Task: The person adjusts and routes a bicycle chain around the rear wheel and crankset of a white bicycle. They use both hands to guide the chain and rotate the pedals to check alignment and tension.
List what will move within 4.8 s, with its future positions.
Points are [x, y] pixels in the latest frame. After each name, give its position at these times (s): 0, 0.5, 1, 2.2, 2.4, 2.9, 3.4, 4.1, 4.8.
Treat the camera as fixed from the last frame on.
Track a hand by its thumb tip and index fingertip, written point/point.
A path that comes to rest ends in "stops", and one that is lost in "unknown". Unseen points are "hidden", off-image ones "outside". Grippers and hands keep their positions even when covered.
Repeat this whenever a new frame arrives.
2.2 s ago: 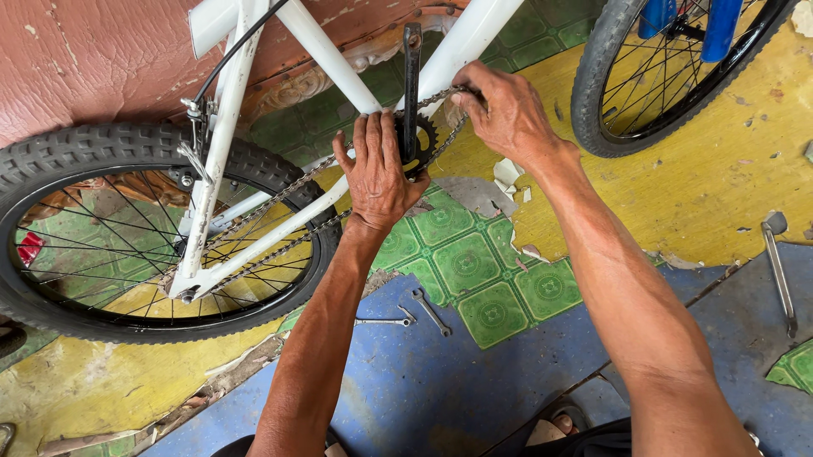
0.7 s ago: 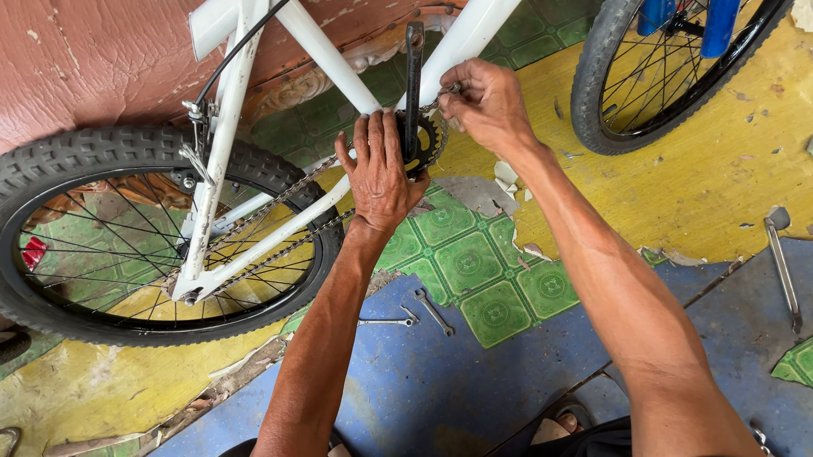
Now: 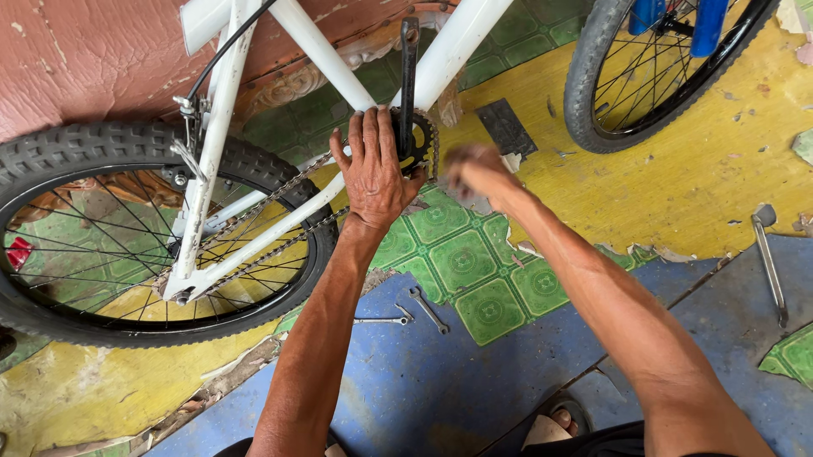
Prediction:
left hand: [418, 174]/[380, 108] [415, 175]/[381, 109] [415, 176]/[381, 109] [417, 173]/[384, 109] [416, 174]/[383, 109] [420, 173]/[384, 107] [416, 174]/[393, 105] [418, 174]/[391, 103] [436, 246]/[460, 221]
right hand: [455, 168]/[444, 158] [451, 144]/[447, 143] [450, 126]/[449, 125] [446, 90]/[446, 103] [447, 84]/[447, 100] [437, 85]/[435, 96] [437, 90]/[434, 93] [420, 96]/[427, 91] [431, 91]/[429, 84]

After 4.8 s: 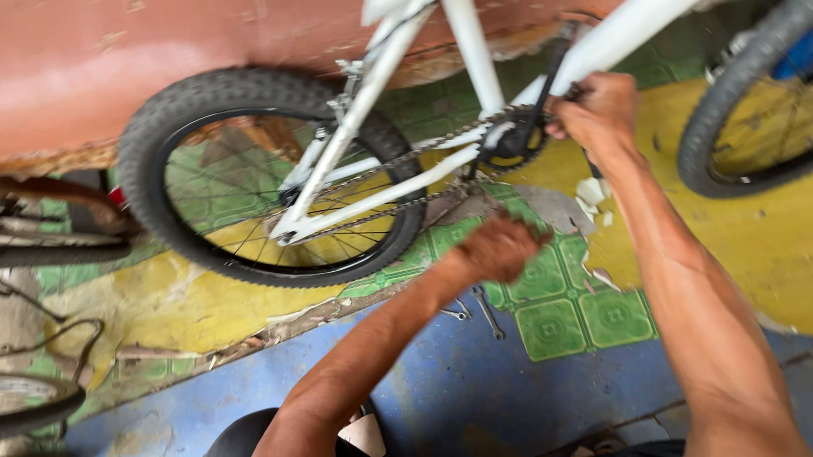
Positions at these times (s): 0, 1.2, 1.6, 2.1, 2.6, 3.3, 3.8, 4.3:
metal bicycle chain: [426, 147] [429, 138] [428, 136] stops
left hand: [517, 251]/[546, 232] [519, 280]/[526, 267] [518, 281]/[527, 267] [514, 271]/[520, 256] [510, 263]/[517, 251] [503, 266]/[509, 255] stops
right hand: [551, 101]/[551, 94] [573, 82]/[577, 76] [574, 79]/[577, 74] stops

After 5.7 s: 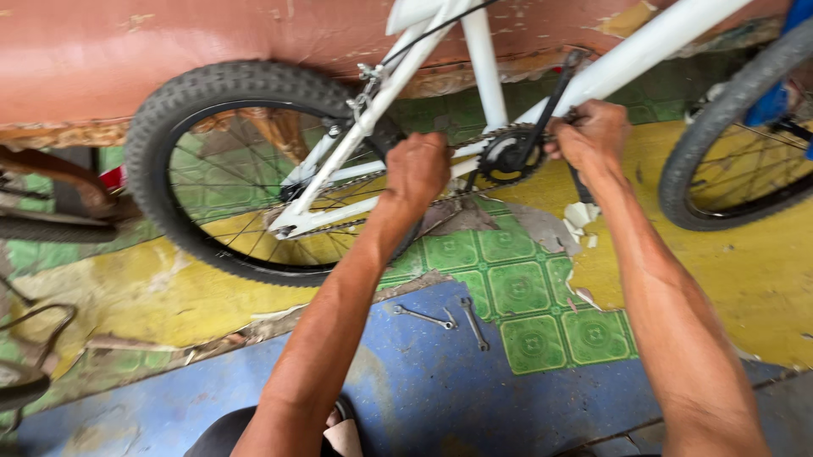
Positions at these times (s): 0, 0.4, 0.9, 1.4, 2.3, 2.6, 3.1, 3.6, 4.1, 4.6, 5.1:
metal bicycle chain: [457, 146] [425, 156] [424, 154] [429, 153] [428, 152] [428, 150] [426, 151] [428, 150] [418, 154] [425, 149] [427, 147]
left hand: [447, 151]/[440, 157] [473, 176]/[472, 167] [474, 188]/[474, 182] [480, 197]/[480, 184] [497, 267]/[515, 247] [491, 255]/[510, 228] [483, 205]/[484, 153] [484, 195]/[472, 127] [491, 184]/[501, 119] [505, 187]/[514, 115] [508, 170]/[517, 114]

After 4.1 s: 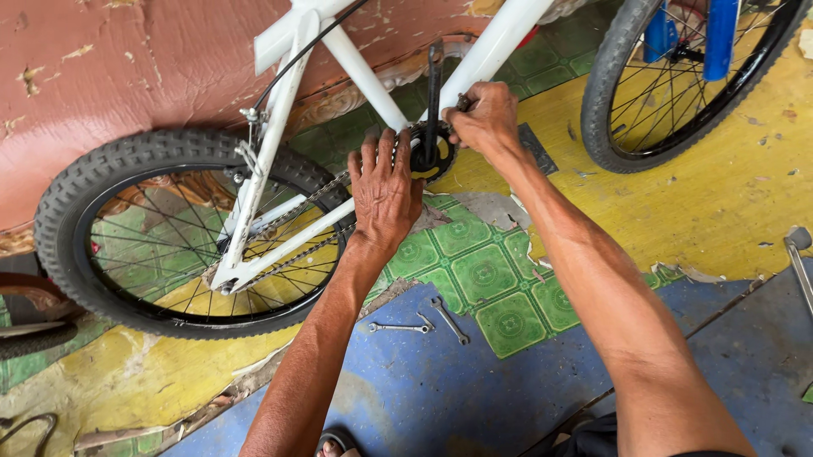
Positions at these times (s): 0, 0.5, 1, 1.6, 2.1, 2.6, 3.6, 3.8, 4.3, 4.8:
metal bicycle chain: [338, 182] [344, 174] [345, 172] stops
left hand: [416, 190]/[402, 129] [432, 188]/[415, 121] [430, 172]/[418, 120] [432, 169]/[420, 118] [433, 167]/[422, 115] [433, 162]/[422, 115] [433, 158]/[426, 113] stops

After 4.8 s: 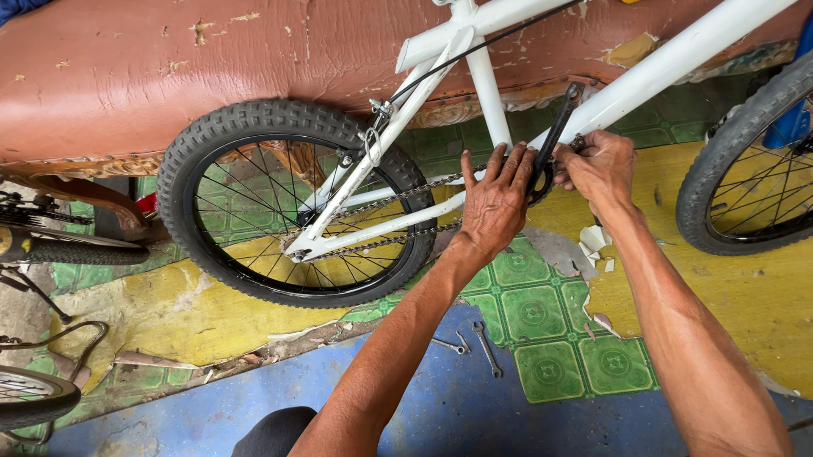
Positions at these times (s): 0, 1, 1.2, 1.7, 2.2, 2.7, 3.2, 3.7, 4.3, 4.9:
metal bicycle chain: [434, 183] [422, 188] [419, 190] [429, 186] [426, 195] [423, 196] [420, 197] [423, 196] [415, 203] [399, 209]
left hand: [521, 189]/[530, 150] [487, 172]/[502, 146] [491, 174]/[498, 154] [502, 182]/[515, 151] [497, 185]/[517, 152] [494, 188]/[518, 153] [496, 193]/[519, 152] [491, 199]/[518, 156] [486, 195]/[495, 169] [474, 196]/[483, 171]
right hand: [557, 148]/[563, 150] [559, 157]/[557, 153] [559, 157]/[556, 152] [560, 154]/[557, 152] [582, 181]/[578, 177] [556, 202]/[554, 199] [550, 204]/[548, 196] [567, 203]/[563, 193] [518, 275]/[517, 270] [488, 347]/[492, 342]

